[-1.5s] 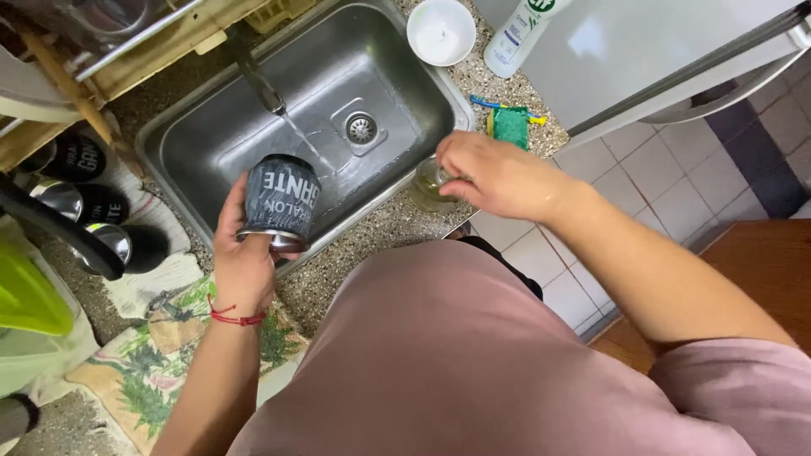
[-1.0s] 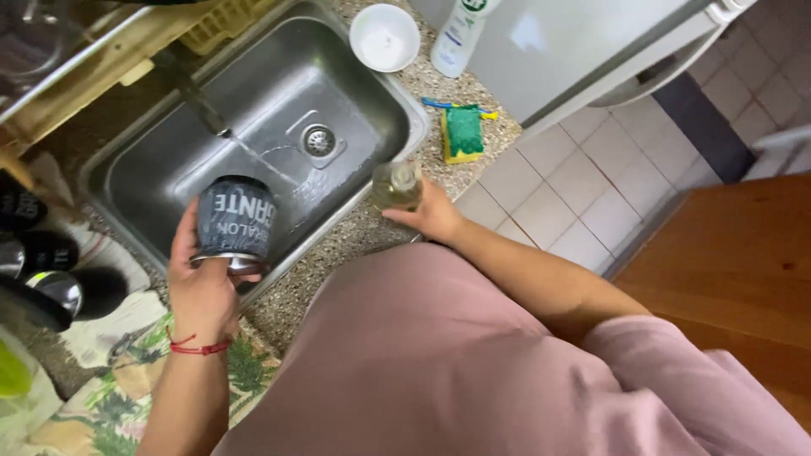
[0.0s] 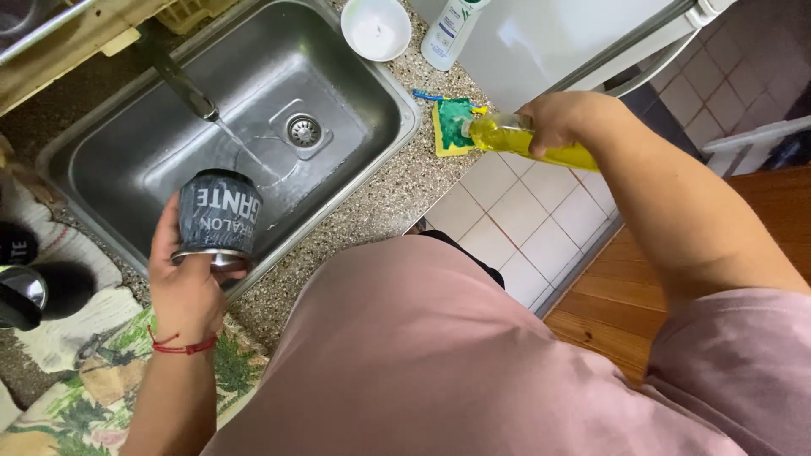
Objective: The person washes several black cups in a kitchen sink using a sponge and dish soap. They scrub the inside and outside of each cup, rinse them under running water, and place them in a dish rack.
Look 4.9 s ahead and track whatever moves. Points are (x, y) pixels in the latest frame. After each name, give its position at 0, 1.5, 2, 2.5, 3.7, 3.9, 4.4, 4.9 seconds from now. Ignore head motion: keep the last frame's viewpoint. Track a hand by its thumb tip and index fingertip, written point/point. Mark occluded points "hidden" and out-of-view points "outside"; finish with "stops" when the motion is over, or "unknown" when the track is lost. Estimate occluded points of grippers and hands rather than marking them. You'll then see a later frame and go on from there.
black lettered cup with steel rim: (218, 219) (233, 257) (247, 222) (266, 159) (261, 160) (277, 170) (286, 147) (269, 109)
clear bottle of yellow dish soap: (530, 139) outside outside stops
yellow and green sponge: (454, 127) (454, 127) (454, 127) (444, 123) (335, 144) (362, 90) (306, 102) (303, 62)
left hand: (211, 235)/(177, 196) (216, 257)/(211, 232) (223, 229)/(246, 210) (271, 182)/(274, 169) (262, 184)/(267, 170) (266, 187)/(271, 166) (296, 175)/(306, 185) (300, 154)/(297, 170)
right hand: (539, 155)/(527, 131) outside (448, 103)/(468, 70) (446, 137)/(452, 131) (329, 133)/(323, 99) (360, 90)/(356, 39) (316, 135)/(291, 85) (322, 113)/(297, 89)

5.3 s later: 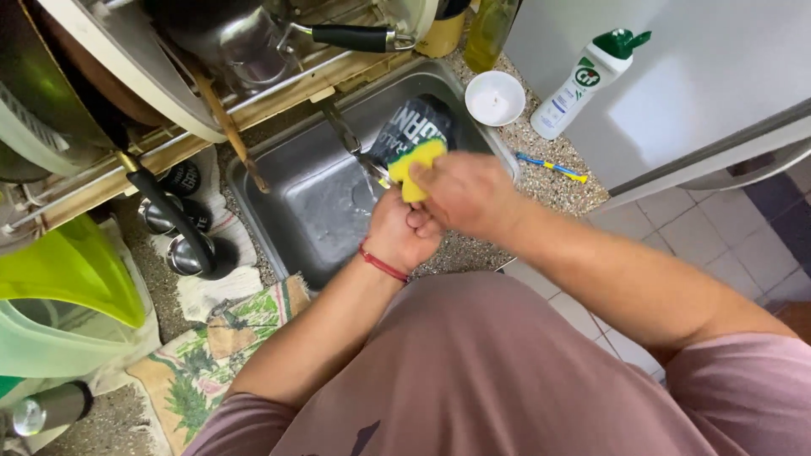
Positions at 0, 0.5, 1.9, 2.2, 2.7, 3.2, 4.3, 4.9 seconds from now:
black lettered cup with steel rim: (409, 137) (417, 132) (365, 171) (365, 169) (400, 172) (430, 132) (433, 167) (431, 108)
yellow and green sponge: (417, 167) (409, 157) (581, 215) (578, 215) (554, 189) (452, 109) (431, 125) (435, 132)
left hand: (416, 189)/(418, 190) (406, 172)/(413, 168) (360, 188)/(358, 191) (363, 187)/(357, 189) (392, 195)/(390, 190) (426, 158)/(435, 163) (425, 162)/(424, 137) (417, 155)/(427, 166)
right hand: (436, 174)/(436, 172) (426, 157)/(421, 144) (590, 200)/(587, 193) (586, 200)/(584, 196) (574, 180)/(562, 170) (454, 125)/(448, 112) (440, 125)/(450, 121) (436, 143)/(433, 134)

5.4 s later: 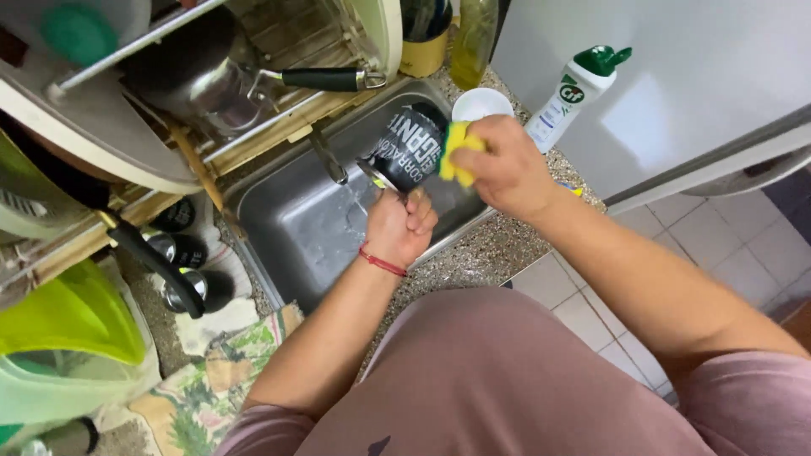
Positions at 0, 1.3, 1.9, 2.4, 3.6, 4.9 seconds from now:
black lettered cup with steel rim: (405, 148) (465, 134) (477, 130) (498, 136) (513, 118) (500, 128)
yellow and green sponge: (460, 153) (513, 100) (521, 104) (507, 88) (547, 100) (579, 117)
left hand: (392, 184)/(407, 196) (464, 168)/(467, 175) (475, 169)/(481, 169) (490, 157)/(500, 161) (499, 145)/(512, 145) (500, 158)/(512, 164)
right hand: (463, 166)/(448, 157) (517, 72)/(510, 66) (523, 119)/(533, 108) (512, 85)/(518, 74) (576, 133)/(539, 136) (603, 133)/(569, 122)

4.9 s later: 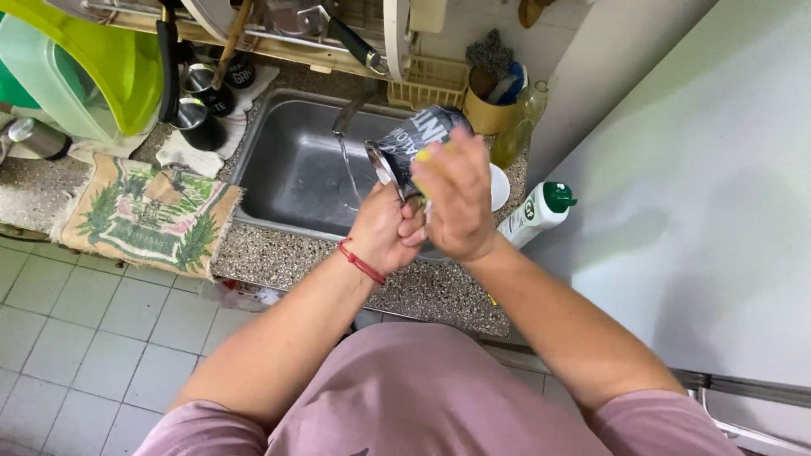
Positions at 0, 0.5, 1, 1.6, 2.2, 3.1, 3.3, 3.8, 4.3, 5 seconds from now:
black lettered cup with steel rim: (411, 149) (407, 161) (358, 132) (234, 131) (255, 152) (312, 141) (299, 134) stops
black lettered cup with steel rim: (199, 123) (199, 123) (199, 123) (199, 123) (199, 123) (199, 123) (199, 123) (195, 118) (303, 190) (338, 171)
yellow and green sponge: (428, 162) (445, 131) (408, 119) (297, 193) (322, 198) (399, 233) (398, 234) (394, 230) (282, 148) (325, 142)
left hand: (413, 183)/(412, 191) (396, 175)/(400, 167) (347, 162)/(354, 115) (249, 197)/(251, 104) (282, 186)/(275, 144) (327, 162)/(304, 133) (304, 159)/(291, 150) (212, 118)/(173, 99) (279, 163)/(293, 166) (309, 137)/(333, 141)
right hand: (439, 189)/(418, 159) (448, 122)/(419, 99) (408, 121)/(399, 95) (303, 116)/(286, 130) (308, 195)/(327, 176) (408, 215)/(416, 212) (397, 231)/(407, 218) (401, 215)/(416, 214) (267, 159)/(292, 136) (326, 133)/(328, 126)

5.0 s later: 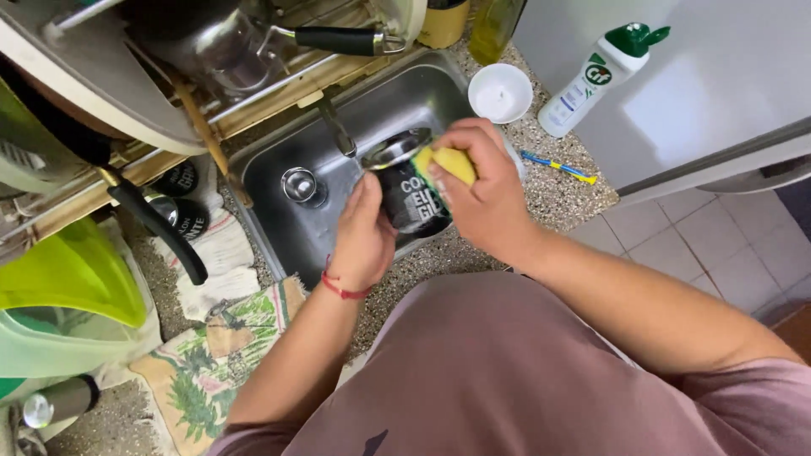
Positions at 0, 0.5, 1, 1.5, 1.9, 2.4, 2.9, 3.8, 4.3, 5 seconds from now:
black lettered cup with steel rim: (408, 186) (404, 203) (402, 196) (393, 172) (389, 178) (385, 201) (399, 210) (398, 192) (324, 214) (310, 219)
yellow and green sponge: (446, 166) (448, 185) (448, 171) (421, 172) (407, 189) (424, 142) (423, 141) (474, 174) (545, 183) (542, 188)
left hand: (379, 177)/(397, 162) (369, 169)/(409, 161) (362, 171)/(401, 157) (368, 172)/(354, 142) (383, 180)/(385, 167) (323, 187)/(384, 145) (339, 177)/(345, 211) (406, 226)/(382, 220) (329, 233)/(339, 233) (176, 243)/(173, 229)
right hand: (438, 157)/(437, 148) (445, 182)/(430, 182) (447, 164)/(429, 156) (422, 168)/(414, 157) (399, 188)/(398, 171) (411, 134)/(392, 140) (406, 146)/(382, 143) (465, 157)/(455, 146) (545, 166)/(530, 146) (544, 171)/(532, 160)

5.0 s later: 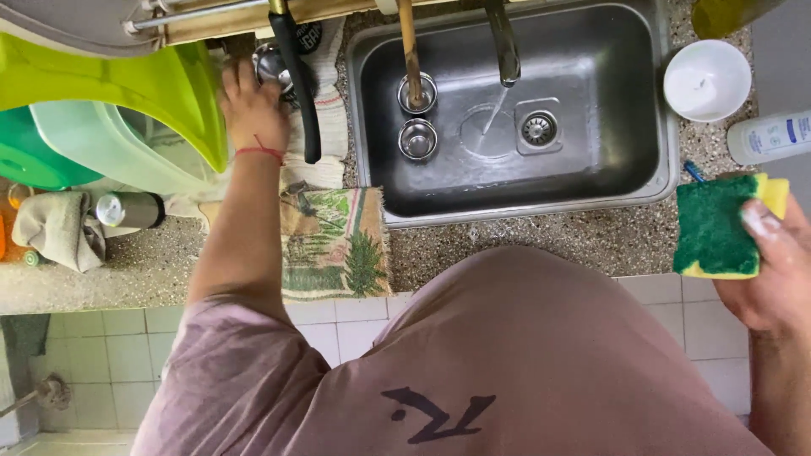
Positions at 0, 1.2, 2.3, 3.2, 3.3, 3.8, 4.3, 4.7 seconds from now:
black lettered cup with steel rim: (280, 70) (696, 195) (763, 198) outside outside (771, 205) outside outside
yellow and green sponge: (726, 225) (678, 139) (636, 174) (702, 163) (684, 163) (574, 257) (778, 133) (602, 226)
left hand: (279, 108)/(280, 92) (592, 135)/(572, 89) (601, 199)/(635, 136) (592, 317)/(608, 257) (603, 326)/(636, 275) (593, 218)/(576, 220) (583, 122)/(559, 143) (608, 121)/(534, 179)
right hand: (748, 209)/(731, 188) (669, 146)/(646, 121) (631, 190)/(662, 111) (693, 163)/(613, 121) (672, 164)/(605, 137) (606, 263)/(586, 197) (774, 148)/(717, 88) (615, 210)/(604, 204)

